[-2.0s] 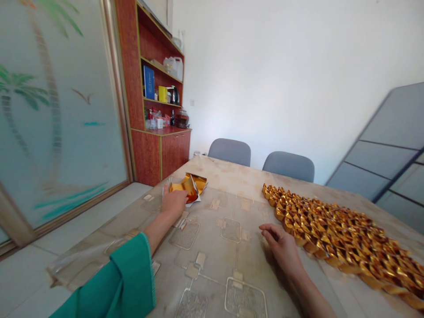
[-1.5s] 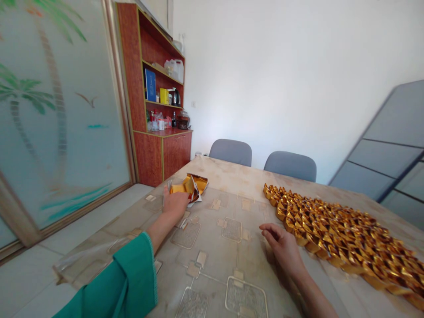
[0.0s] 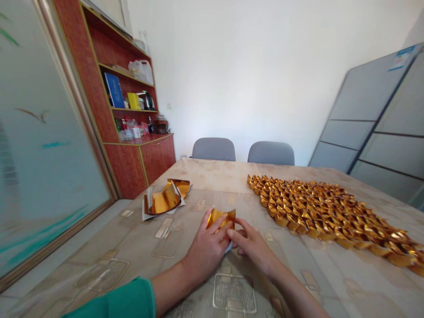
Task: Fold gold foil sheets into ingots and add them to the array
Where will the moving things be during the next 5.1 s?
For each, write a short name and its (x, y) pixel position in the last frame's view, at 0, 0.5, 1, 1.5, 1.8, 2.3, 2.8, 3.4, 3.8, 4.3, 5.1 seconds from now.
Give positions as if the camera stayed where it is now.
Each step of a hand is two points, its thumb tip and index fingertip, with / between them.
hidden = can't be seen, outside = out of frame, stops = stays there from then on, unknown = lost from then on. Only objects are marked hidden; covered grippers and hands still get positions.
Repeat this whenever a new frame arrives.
gold foil sheet: (222, 221) (235, 220) (248, 275) (238, 261) (238, 259) (238, 260) (238, 261) (237, 256) (240, 255) stops
left hand: (232, 242)/(234, 237) (222, 231)/(225, 217) (225, 257)/(235, 253) (222, 270)/(222, 270) (223, 262)/(232, 246) (239, 290)/(246, 271) (239, 289)/(246, 271) (236, 295)/(247, 274) outside/(249, 270) outside/(228, 274) (217, 290)/(227, 277)
right hand: (226, 233)/(226, 222) (247, 227)/(242, 222) (267, 279)/(252, 276) (253, 254)/(252, 263) (248, 251)/(251, 256) (246, 247)/(251, 255) (246, 246)/(252, 254) (251, 253)/(244, 249) (253, 289)/(247, 270) (258, 288)/(250, 274) (276, 283)/(269, 277)

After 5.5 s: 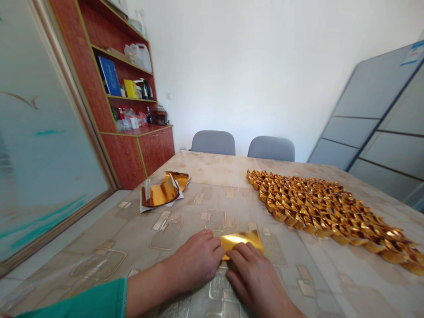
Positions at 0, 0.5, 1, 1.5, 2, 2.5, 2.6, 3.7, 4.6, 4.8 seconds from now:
gold foil sheet: (240, 242) (238, 245) (234, 244) (235, 244) (235, 243) (236, 241) (238, 240) (230, 243) (234, 264) (232, 268)
left hand: (220, 256)/(220, 262) (216, 264)/(217, 263) (215, 252)/(213, 250) (215, 251)/(211, 249) (215, 248)/(210, 249) (220, 253)/(218, 255) (223, 259)/(222, 260) (219, 289)/(231, 258) (221, 260)/(224, 258) (224, 255)/(223, 252)
right hand: (233, 269)/(228, 267) (233, 264)/(229, 271) (229, 252)/(232, 263) (229, 253)/(232, 259) (229, 251)/(231, 257) (234, 253)/(235, 257) (234, 253)/(234, 256) (234, 253)/(225, 246) (248, 288)/(242, 283) (245, 291)/(237, 287)

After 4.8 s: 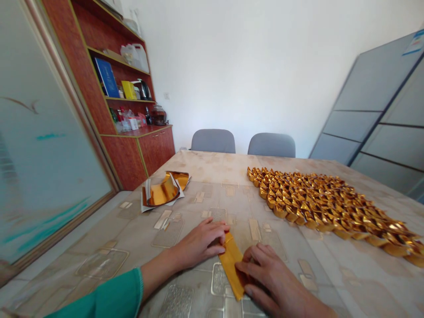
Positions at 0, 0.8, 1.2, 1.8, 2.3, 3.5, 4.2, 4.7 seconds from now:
gold foil sheet: (233, 264) (221, 265) (224, 256) (222, 254) (222, 253) (223, 252) (224, 256) (225, 255)
left hand: (225, 251)/(224, 249) (227, 254)/(222, 258) (217, 306)/(215, 290) (208, 280)/(205, 285) (206, 277)/(202, 282) (211, 305)/(220, 281) (216, 273)/(215, 276) (221, 251)/(227, 236)
right hand: (246, 286)/(239, 282) (223, 295)/(219, 288) (221, 282)/(221, 287) (221, 270)/(225, 280) (218, 264)/(226, 269) (231, 263)/(232, 256) (231, 246)/(229, 252) (234, 240)/(232, 244)

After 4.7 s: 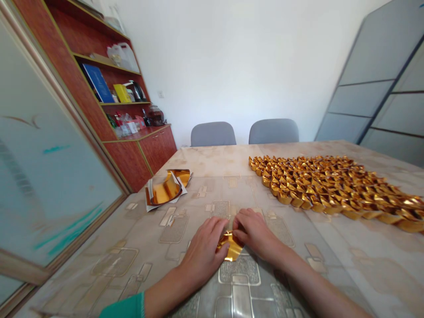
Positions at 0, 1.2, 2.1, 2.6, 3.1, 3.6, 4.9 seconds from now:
gold foil sheet: (231, 246) (230, 240) (229, 240) (235, 235) (242, 248) (241, 243) (242, 239)
left hand: (226, 242)/(231, 228) (229, 223)/(226, 235) (228, 222)/(232, 230) (225, 243)/(231, 232) (233, 256)/(238, 255) (234, 252)/(238, 247) (234, 271)/(240, 242)
right hand: (238, 230)/(236, 235) (239, 221)/(241, 229) (238, 229)/(243, 235) (253, 225)/(253, 233) (252, 257)/(254, 259) (248, 250)/(248, 255) (249, 237)/(254, 243)

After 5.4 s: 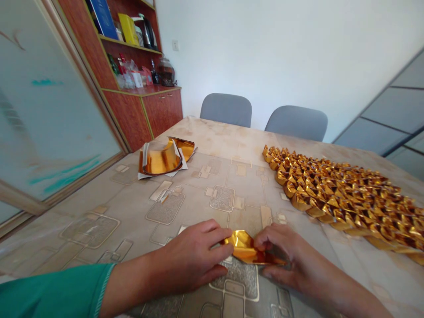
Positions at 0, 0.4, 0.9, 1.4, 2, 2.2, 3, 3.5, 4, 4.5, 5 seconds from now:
gold foil sheet: (245, 247) (244, 245) (242, 239) (242, 239) (242, 239) (242, 240) (236, 237) (236, 238) (238, 235) (250, 225) (252, 218)
left hand: (227, 268)/(230, 258) (227, 268)/(240, 256) (227, 266)/(242, 253) (228, 272)/(242, 248) (232, 275)/(243, 249) (232, 275)/(244, 251) (224, 287)/(242, 251) (234, 245)/(231, 240) (241, 239)/(238, 237) (238, 220)/(240, 228) (243, 215)/(242, 218)
right hand: (266, 267)/(261, 258) (257, 257)/(254, 253) (249, 238)/(249, 242) (252, 235)/(253, 242) (251, 234)/(255, 242) (252, 235)/(255, 242) (243, 238)/(244, 242) (248, 234)/(244, 235) (247, 232)/(245, 239) (264, 218)/(262, 224) (267, 228)/(253, 221)

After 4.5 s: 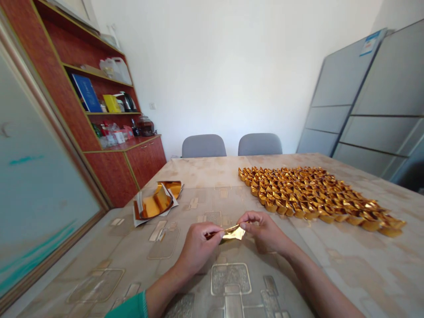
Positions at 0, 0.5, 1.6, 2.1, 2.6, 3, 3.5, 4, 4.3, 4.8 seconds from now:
gold foil sheet: (233, 232) (231, 225) (226, 229) (227, 235) (230, 238) (222, 225) (224, 232) (225, 239) stops
left hand: (223, 231)/(227, 238) (225, 225)/(227, 229) (227, 224)/(228, 229) (229, 226)/(230, 233) (232, 230)/(225, 231) (222, 221)/(223, 215) (225, 224)/(225, 220) (227, 228)/(219, 223) (223, 224)/(215, 221) (227, 229)/(221, 212)
right hand: (240, 223)/(241, 229) (237, 226)/(232, 227) (230, 232)/(234, 237) (236, 224)/(241, 236) (236, 221)/(242, 234) (228, 231)/(231, 244) (229, 234)/(238, 245) (228, 242)/(225, 243) (231, 240)/(229, 244) (230, 248)/(224, 249)

